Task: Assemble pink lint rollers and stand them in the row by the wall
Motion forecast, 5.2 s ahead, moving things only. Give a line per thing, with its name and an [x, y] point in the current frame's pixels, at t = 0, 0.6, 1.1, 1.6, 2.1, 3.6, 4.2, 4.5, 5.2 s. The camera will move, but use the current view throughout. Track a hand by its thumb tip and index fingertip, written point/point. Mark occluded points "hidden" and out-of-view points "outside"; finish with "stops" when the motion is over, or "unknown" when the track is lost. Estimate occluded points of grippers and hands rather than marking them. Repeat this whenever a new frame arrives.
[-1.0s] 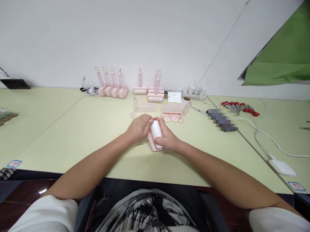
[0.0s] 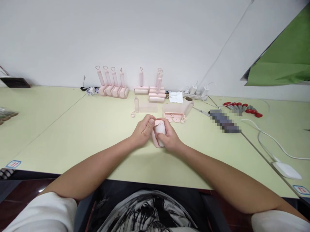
pink lint roller head with white roll: [159, 133] [163, 136] [166, 135] [167, 134] [166, 135] [162, 130] [163, 129] [166, 125] [167, 127]
translucent pink handle tube: [137, 104] [137, 104] [137, 104] [137, 104] [137, 104] [137, 104] [137, 103] [144, 101] [156, 127]
left hand: [154, 119]/[155, 123] [164, 132]/[164, 121] [162, 132]/[162, 120] [161, 130]/[161, 121] [161, 130]/[163, 125] [133, 111]/[130, 108] [139, 103]/[135, 104] [143, 104]/[138, 103] [158, 128]/[157, 132]
right hand: [156, 133]/[156, 121] [164, 123]/[161, 126] [170, 117]/[165, 124] [176, 115]/[165, 123] [172, 117]/[164, 124] [158, 125]/[160, 121] [159, 124]/[160, 121] [165, 119]/[164, 118] [165, 121]/[165, 118]

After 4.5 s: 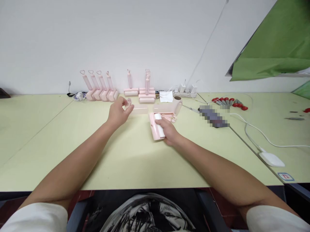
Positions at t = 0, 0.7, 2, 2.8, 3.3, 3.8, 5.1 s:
pink lint roller head with white roll: [157, 126] [157, 128] [155, 132] [159, 125] [165, 147] hidden [181, 133]
translucent pink handle tube: [129, 104] [141, 131] [140, 133] [141, 127] [147, 134] [150, 138] [160, 138]
pink heart-loop handle cap: [122, 118] [122, 118] [122, 118] [122, 118] [122, 118] [123, 116] [151, 140]
left hand: [132, 107]/[128, 106] [148, 130]/[148, 134] [148, 134]/[147, 133] [144, 129]/[142, 128] [152, 137]/[153, 134] [126, 116]/[124, 117] [153, 142]/[146, 149]
right hand: [155, 120]/[154, 119] [155, 123]/[156, 120] [152, 126]/[154, 122] [157, 119]/[160, 114] [152, 138]/[146, 132] [156, 141]/[155, 142] [155, 142]/[158, 144]

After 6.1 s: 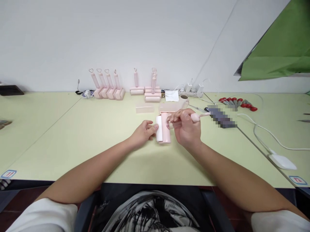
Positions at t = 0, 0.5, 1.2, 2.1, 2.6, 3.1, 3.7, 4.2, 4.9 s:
pink lint roller head with white roll: [163, 128] [151, 125] [158, 121] [161, 114] [155, 119] [152, 123] [139, 106] [133, 98] [136, 95]
translucent pink handle tube: [181, 121] [173, 119] [179, 116] [184, 114] [177, 118] [172, 120] [152, 119] [131, 83] [135, 81]
pink heart-loop handle cap: [199, 117] [189, 115] [197, 111] [203, 113] [196, 117] [188, 119] [156, 108] [130, 73] [134, 72]
translucent pink roller cover: [145, 109] [145, 109] [145, 109] [144, 117] [145, 121] [149, 123] hidden hidden hidden
left hand: [159, 124]/[155, 124] [155, 124]/[150, 112] [138, 120]/[133, 109] [146, 110]/[146, 113] [150, 118]/[148, 116] [153, 120]/[152, 118] [150, 125]/[150, 123] [132, 97]/[131, 93] [137, 93]/[137, 91]
right hand: [183, 113]/[179, 120] [168, 115]/[169, 122] [173, 111]/[176, 118] [177, 109]/[178, 115] [172, 114]/[171, 118] [164, 117]/[164, 119] [156, 124]/[154, 120] [150, 133]/[148, 130] [150, 135]/[148, 135]

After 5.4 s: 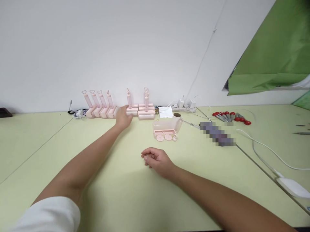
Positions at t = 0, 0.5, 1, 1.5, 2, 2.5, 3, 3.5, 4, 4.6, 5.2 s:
white adhesive paper roll: [176, 119] [176, 119] [177, 118] [176, 116] [149, 130] [145, 142] [145, 142] [146, 142] [146, 145] [145, 145] [143, 141]
round pink end cap: [160, 138] [160, 138] [160, 138] [160, 138] [160, 138] [159, 140] [159, 142] [158, 139] [153, 139] [152, 138] [149, 136]
left hand: [131, 114]/[128, 106] [150, 159]/[152, 153] [147, 157]/[149, 155] [147, 156]/[149, 153] [148, 146]/[146, 135] [147, 149]/[145, 141] [148, 150]/[146, 142] [149, 150]/[146, 141] [151, 152]/[148, 142] [151, 150]/[147, 142] [147, 146]/[144, 137]
right hand: [143, 158]/[140, 156] [176, 125]/[173, 120] [176, 118]/[175, 116] [176, 115]/[174, 113] [158, 122]/[159, 126] [158, 141]/[154, 138] [159, 146]/[157, 139] [157, 141]/[158, 139] [154, 143]/[153, 139] [153, 147]/[156, 130] [168, 132]/[168, 125]

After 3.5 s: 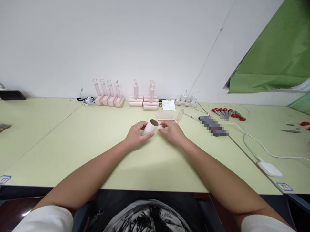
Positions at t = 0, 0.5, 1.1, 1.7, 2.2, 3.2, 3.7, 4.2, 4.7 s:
white adhesive paper roll: [151, 127] [150, 130] [150, 129] [148, 126] [146, 129] [143, 127] stops
round pink end cap: [160, 126] [157, 124] [156, 124] [153, 122] hidden hidden hidden hidden hidden
round pink end cap: [169, 126] [169, 126] [169, 126] [169, 126] hidden hidden [168, 127] [166, 129] [160, 124]
left hand: [153, 133]/[150, 127] [154, 135]/[152, 128] [154, 133]/[151, 128] [151, 130]/[149, 123] [147, 125]/[140, 120] [137, 120]/[140, 122] stops
right hand: [160, 128]/[160, 127] [158, 127]/[157, 124] [156, 130]/[160, 117] [171, 119]/[171, 114] [168, 130]/[165, 126] [167, 133]/[165, 131] [168, 130]/[165, 126] [167, 133]/[165, 127] [160, 126]/[160, 124]

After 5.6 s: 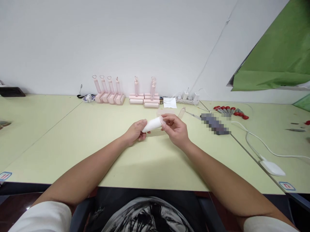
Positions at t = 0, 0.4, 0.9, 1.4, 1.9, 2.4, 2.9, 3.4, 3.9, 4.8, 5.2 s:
white adhesive paper roll: [152, 125] [154, 128] [149, 121] [150, 124] [149, 126] [145, 121] [143, 120] stops
translucent pink handle tube: [182, 113] [182, 113] [182, 113] [182, 113] [182, 113] [182, 113] [182, 113] [182, 114] [181, 114] [165, 133] [158, 131]
left hand: [148, 119]/[149, 127] [158, 136]/[155, 133] [150, 129]/[146, 123] [150, 131]/[147, 126] [149, 131]/[146, 126] [147, 126]/[142, 125] [145, 125]/[140, 124] [147, 125]/[139, 113] [146, 121]/[137, 109] [161, 141]/[164, 135] [157, 138]/[159, 128]
right hand: [162, 125]/[163, 121] [159, 128]/[160, 122] [162, 125]/[161, 119] [159, 129]/[158, 118] [157, 131]/[154, 121] [162, 125]/[159, 121] [161, 126]/[158, 123] [183, 111]/[187, 109] [178, 115]/[179, 115] [159, 136]/[160, 140] [161, 126]/[162, 130]

